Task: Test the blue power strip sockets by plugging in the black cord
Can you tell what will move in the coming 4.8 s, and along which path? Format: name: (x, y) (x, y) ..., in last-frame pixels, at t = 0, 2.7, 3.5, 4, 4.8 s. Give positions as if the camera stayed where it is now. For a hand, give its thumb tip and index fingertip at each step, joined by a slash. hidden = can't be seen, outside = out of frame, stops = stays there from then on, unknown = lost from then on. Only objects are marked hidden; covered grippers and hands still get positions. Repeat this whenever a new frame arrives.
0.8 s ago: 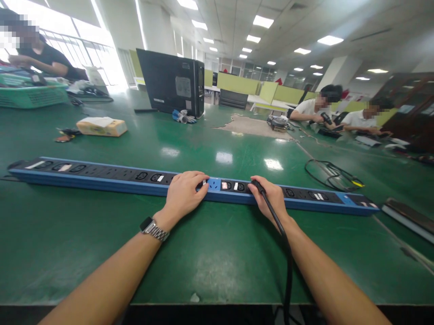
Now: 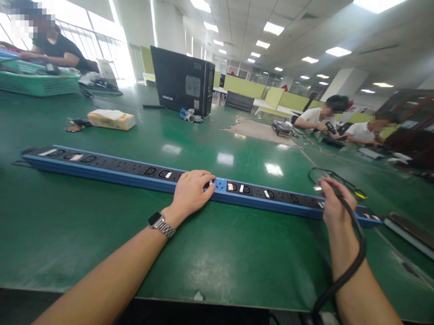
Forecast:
black power cord with plug: (361, 239) (401, 257) (394, 258) (396, 256) (394, 263)
right hand: (320, 182)/(322, 178) (348, 203)/(348, 200) (346, 201)/(347, 204) (342, 200)/(343, 203) (347, 205)/(349, 202)

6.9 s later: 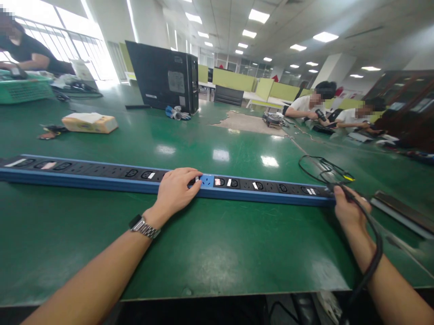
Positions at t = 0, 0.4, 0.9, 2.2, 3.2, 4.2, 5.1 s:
black power cord with plug: (385, 240) (372, 242) (373, 246) (345, 241) (302, 236) (278, 231) (269, 229)
left hand: (199, 180)/(202, 176) (200, 180)/(202, 176) (200, 180)/(202, 176) (199, 181)/(202, 176) (199, 181)/(202, 177) (199, 181)/(202, 177) (216, 194)/(214, 203)

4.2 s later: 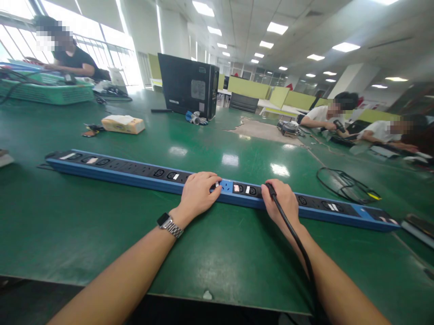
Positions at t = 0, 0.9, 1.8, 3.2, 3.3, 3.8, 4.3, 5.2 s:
black power cord with plug: (300, 244) (289, 241) (268, 225) (240, 227) (241, 221) (183, 236) (191, 230) (237, 234)
left hand: (220, 185)/(222, 181) (238, 199)/(235, 208) (253, 152)/(253, 171) (227, 166)/(226, 187) (213, 153)/(215, 176) (185, 167)/(173, 185) (186, 155)/(185, 175) (228, 179)/(217, 195)
right hand: (264, 186)/(265, 184) (261, 193)/(262, 185) (265, 204)/(269, 188) stops

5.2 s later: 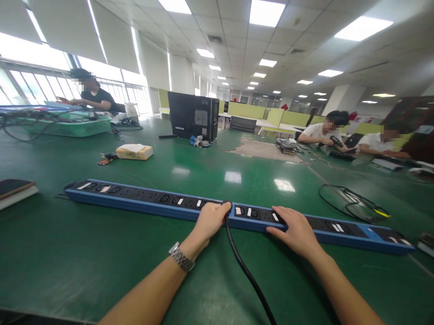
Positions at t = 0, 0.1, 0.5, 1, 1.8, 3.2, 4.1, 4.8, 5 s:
black power cord with plug: (241, 262) (241, 261) (246, 262) (242, 265) (253, 268) (298, 269) (307, 266) (365, 279) (362, 278)
left hand: (230, 202)/(221, 220) (230, 202)/(221, 220) (230, 201)/(223, 220) (232, 205)/(222, 223) (245, 205)/(246, 219) (243, 207)/(239, 204) (256, 217)/(248, 206) stops
right hand: (269, 227)/(272, 208) (269, 228)/(272, 209) (268, 227)/(271, 209) (268, 227)/(271, 209) (271, 224)/(272, 207) (271, 204)/(264, 207) (279, 203)/(276, 193) (326, 221)/(319, 213) (324, 222)/(317, 215)

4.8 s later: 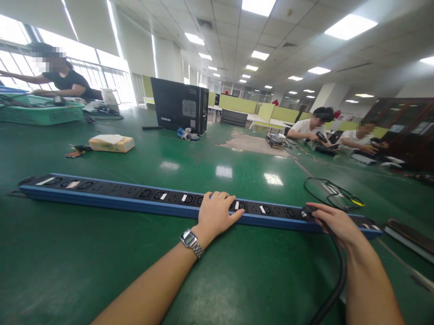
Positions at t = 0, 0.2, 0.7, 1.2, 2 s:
black power cord with plug: (342, 264) (340, 263) (337, 263) outside (411, 294)
right hand: (310, 212)/(304, 205) (308, 213)/(302, 207) (310, 208)/(308, 204) (344, 205)/(347, 212) (328, 210)/(337, 212)

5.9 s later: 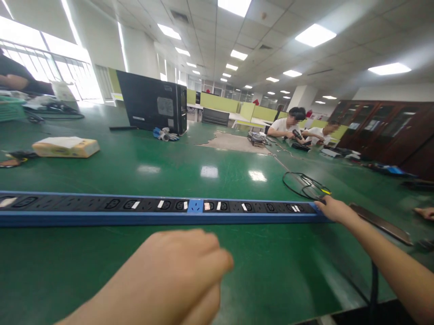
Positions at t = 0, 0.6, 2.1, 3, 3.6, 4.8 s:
black power cord with plug: (375, 274) (375, 277) (372, 276) (338, 258) (334, 265) (287, 252)
left hand: (215, 254)/(221, 249) (198, 207)/(197, 199) stops
right hand: (315, 201)/(322, 202) (314, 204)/(321, 208) (305, 200)/(312, 205) (277, 198)/(286, 209) (276, 203)/(286, 207) (233, 199)/(245, 209)

